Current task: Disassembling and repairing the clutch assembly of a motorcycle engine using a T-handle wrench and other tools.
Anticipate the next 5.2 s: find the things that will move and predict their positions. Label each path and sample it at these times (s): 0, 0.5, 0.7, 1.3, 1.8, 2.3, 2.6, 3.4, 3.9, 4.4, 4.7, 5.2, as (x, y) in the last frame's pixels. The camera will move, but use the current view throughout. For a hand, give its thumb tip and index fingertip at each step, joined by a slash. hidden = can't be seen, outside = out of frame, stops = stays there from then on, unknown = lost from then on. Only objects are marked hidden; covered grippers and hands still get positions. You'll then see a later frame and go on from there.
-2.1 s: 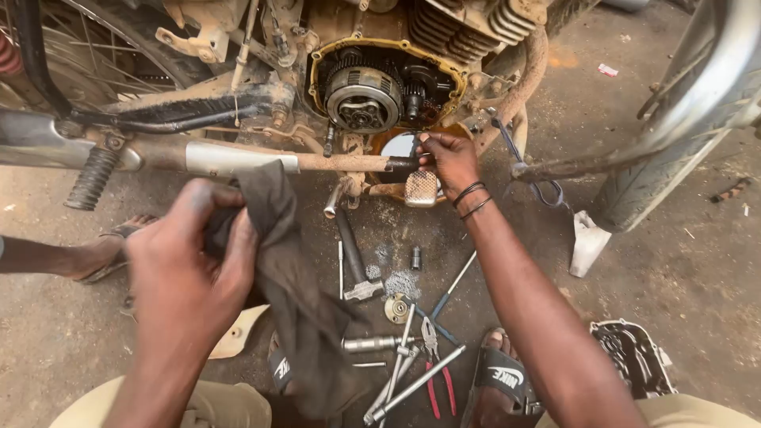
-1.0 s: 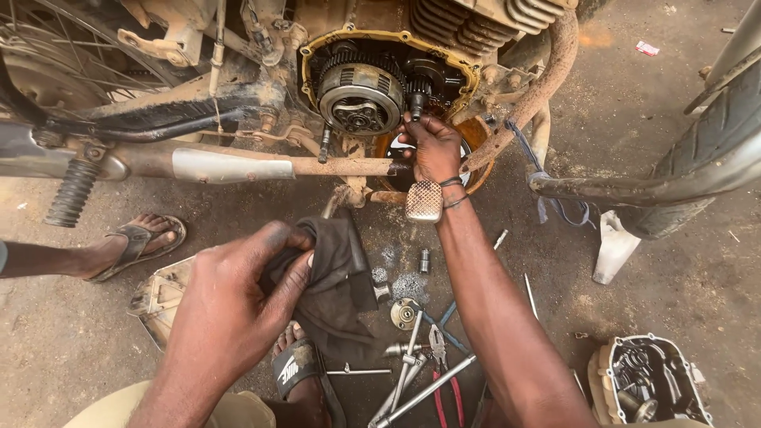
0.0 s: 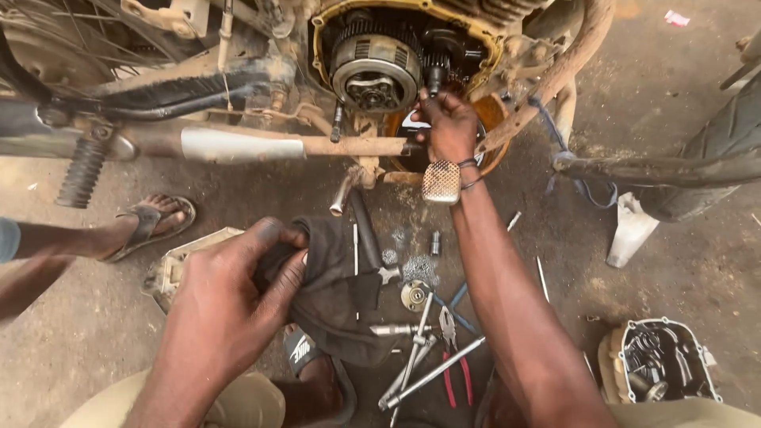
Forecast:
dark grey rag: (329, 285) (342, 293) (352, 296) (354, 294) (356, 300) (357, 300) (362, 300) (361, 300) (367, 301) (374, 287) (347, 328) (369, 423)
blue T-handle socket wrench: (460, 294) (460, 294) (460, 294) (460, 294) (460, 294) (460, 294) (460, 294) (460, 294) (460, 294) (460, 294) (460, 294) (477, 280)
left hand: (303, 268)/(294, 253) (326, 274)/(319, 249) (324, 278)/(320, 260) (327, 277)/(324, 261) (334, 274)/(327, 250) (334, 278)/(329, 253) (335, 277)/(330, 251) (335, 281)/(327, 258) (339, 280)/(331, 254) (366, 326)/(375, 268) (361, 369)/(339, 289) (357, 380)/(334, 284)
right hand: (426, 100)/(423, 104) (421, 102)/(417, 103) (420, 97)/(416, 102) (420, 99)/(418, 98) (421, 104)/(419, 101) (421, 104)/(419, 102) (420, 100)/(418, 103) (421, 105)/(419, 106) (421, 110)/(421, 104) (371, 290)/(366, 266) (363, 303)/(371, 291) (464, 279)/(480, 278)

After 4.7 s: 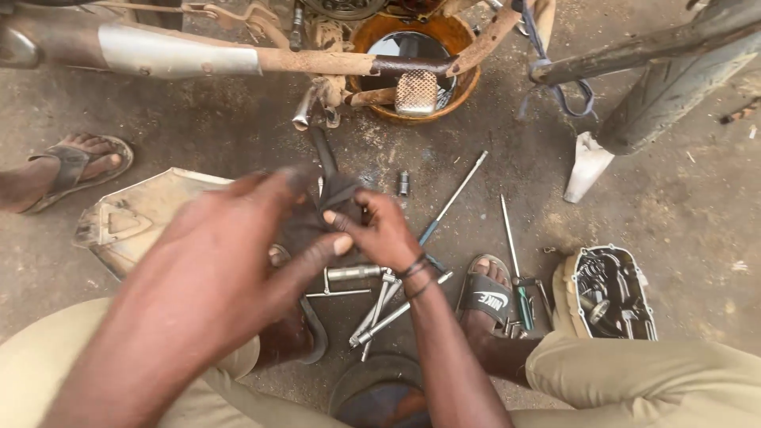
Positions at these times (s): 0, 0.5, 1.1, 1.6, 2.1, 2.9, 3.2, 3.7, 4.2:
dark grey rag: (321, 214) (347, 307) (347, 307) (347, 307) (347, 307) (347, 307) hidden hidden hidden
blue T-handle socket wrench: (442, 214) (443, 205) (461, 176) (328, 200) (266, 172) (256, 144) (279, 148) (264, 131) (305, 121)
left hand: (339, 248)/(311, 172) (338, 250)/(307, 159) (337, 254)/(319, 169) (338, 247)/(310, 168) (320, 248)/(293, 167) (328, 260)/(307, 174) (412, 301)/(411, 232) (344, 175)/(344, 146) (350, 174)/(361, 157)
right hand: (330, 222)/(337, 213) (427, 214)/(442, 214) (450, 182)/(446, 183) (320, 237)/(312, 221) (331, 209)/(320, 187) (336, 204)/(313, 195) (322, 196)/(308, 176) (325, 189)/(311, 171) (369, 199)/(362, 186)

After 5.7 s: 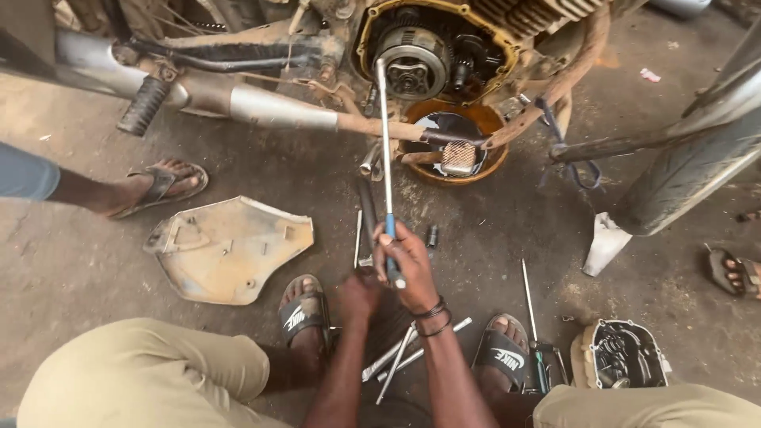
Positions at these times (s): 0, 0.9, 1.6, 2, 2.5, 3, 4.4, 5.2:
dark grey rag: (390, 323) (256, 96) (181, 36) (367, 206) (362, 209) (331, 255) (350, 234) (343, 255)
blue T-handle socket wrench: (389, 196) (352, 234) (410, 182) (400, 190) (398, 193) (401, 184) stops
left hand: (376, 272)/(363, 269) (233, 88)/(242, 70) outside/(163, 42) (344, 198)/(359, 168) (389, 220)/(352, 209) (430, 294)/(416, 245) (418, 262)/(426, 250) (430, 240)/(412, 228)
right hand: (382, 235)/(372, 239) (382, 275)/(357, 273) (392, 231)/(380, 219) (390, 234)/(380, 224) (392, 233)/(382, 225) (396, 227)/(377, 217) (428, 320)/(417, 303) (378, 245)/(375, 229)

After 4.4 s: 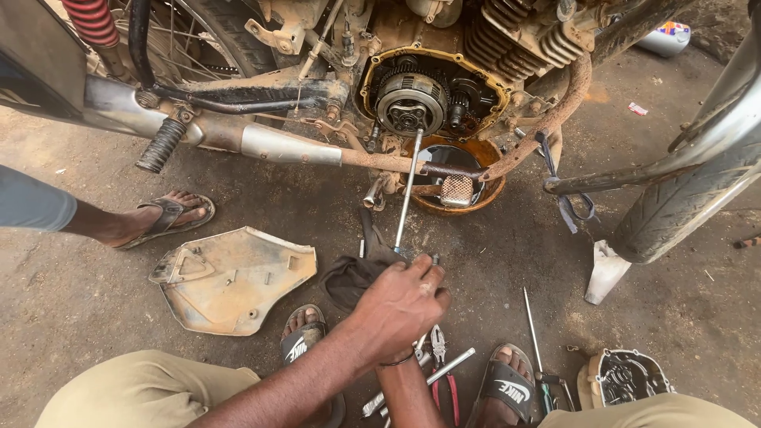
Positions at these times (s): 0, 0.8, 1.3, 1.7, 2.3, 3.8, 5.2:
dark grey rag: (354, 277) (348, 298) (352, 312) (357, 290) (381, 282) (334, 325) (322, 308)
blue T-handle socket wrench: (402, 224) (407, 225) (409, 223) (384, 227) (398, 227) (391, 226) (386, 220)
left hand: (422, 306)/(429, 294) (434, 284)/(415, 272) (419, 281)/(416, 268) (332, 272)/(344, 270) (383, 271)/(389, 271) (402, 278)/(404, 268) (386, 264)/(383, 257)
right hand: (430, 364)/(419, 346) (381, 286)/(378, 269) (385, 292)/(385, 275) (377, 264)/(376, 273) (391, 265)/(380, 261) (386, 282)/(375, 269) (363, 287)/(371, 267)

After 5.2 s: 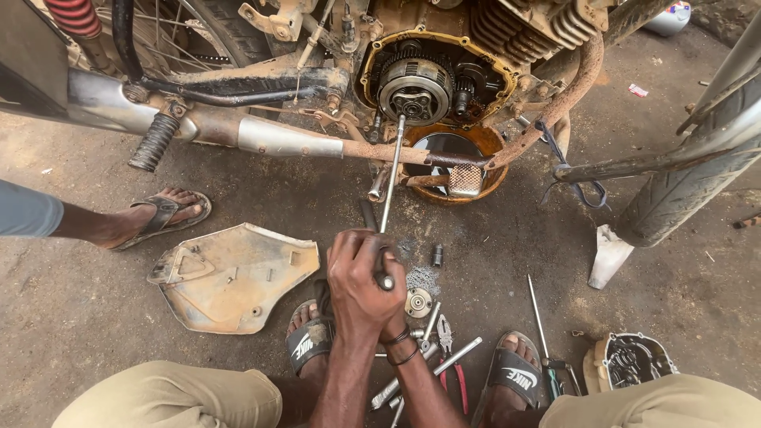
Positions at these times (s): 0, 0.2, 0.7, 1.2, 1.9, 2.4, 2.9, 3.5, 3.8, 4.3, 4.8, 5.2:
dark grey rag: (326, 300) (325, 302) (340, 289) (376, 273) (386, 274) (392, 273) (391, 273) (363, 264) (364, 264) (365, 259) (344, 270) (346, 273)
blue T-handle socket wrench: (388, 208) (386, 206) (378, 231) (398, 211) (391, 210) (393, 208) (388, 210) (380, 208) (383, 205) (386, 200) (382, 205) (383, 213)
left hand: (391, 253)/(387, 246) (380, 257)/(379, 245) (322, 281)/(330, 260) (385, 263)/(383, 250) (397, 261)/(389, 252) (406, 265)/(395, 255) (407, 261)/(393, 253) (365, 261)/(366, 221) (366, 267)/(354, 208) (369, 262)/(370, 215) (335, 263)/(347, 241) (349, 271)/(356, 252)
right hand: (366, 277)/(373, 256) (371, 279)/(378, 261) (354, 274)/(369, 264) (391, 262)/(376, 259) (376, 282)/(367, 273) (369, 291)/(360, 288) (370, 284)/(360, 280) (370, 261)/(356, 242) (353, 272)/(362, 245) (359, 265)/(367, 243) (371, 254)/(369, 250) (374, 260)/(366, 262)

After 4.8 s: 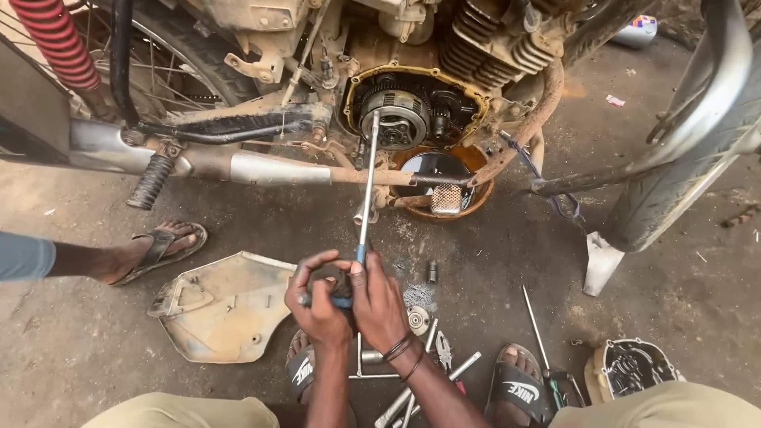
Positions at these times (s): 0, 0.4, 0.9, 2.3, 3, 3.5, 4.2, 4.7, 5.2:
dark grey rag: (333, 283) (335, 285) (365, 284) (326, 321) (323, 416) (280, 416) (232, 298) (254, 268) (234, 309)
blue T-handle socket wrench: (365, 220) (367, 227) (373, 221) (361, 225) (331, 225) (366, 218) (365, 228) (365, 228) (359, 241)
left hand: (324, 276)/(334, 256) (337, 283)/(343, 265) (376, 277)/(369, 258) (289, 260)/(309, 248) (430, 415)/(408, 367) (384, 414)/(383, 379) (270, 247)/(245, 231) (293, 237)/(273, 219) (276, 258)/(258, 255)
right hand: (357, 266)/(356, 263) (361, 272)/(355, 275) (352, 288)/(356, 258) (353, 255)/(345, 255) (336, 251)/(331, 249) (356, 235)/(344, 228) (351, 256)/(347, 260) (354, 255)/(349, 262) (357, 260)/(340, 256)

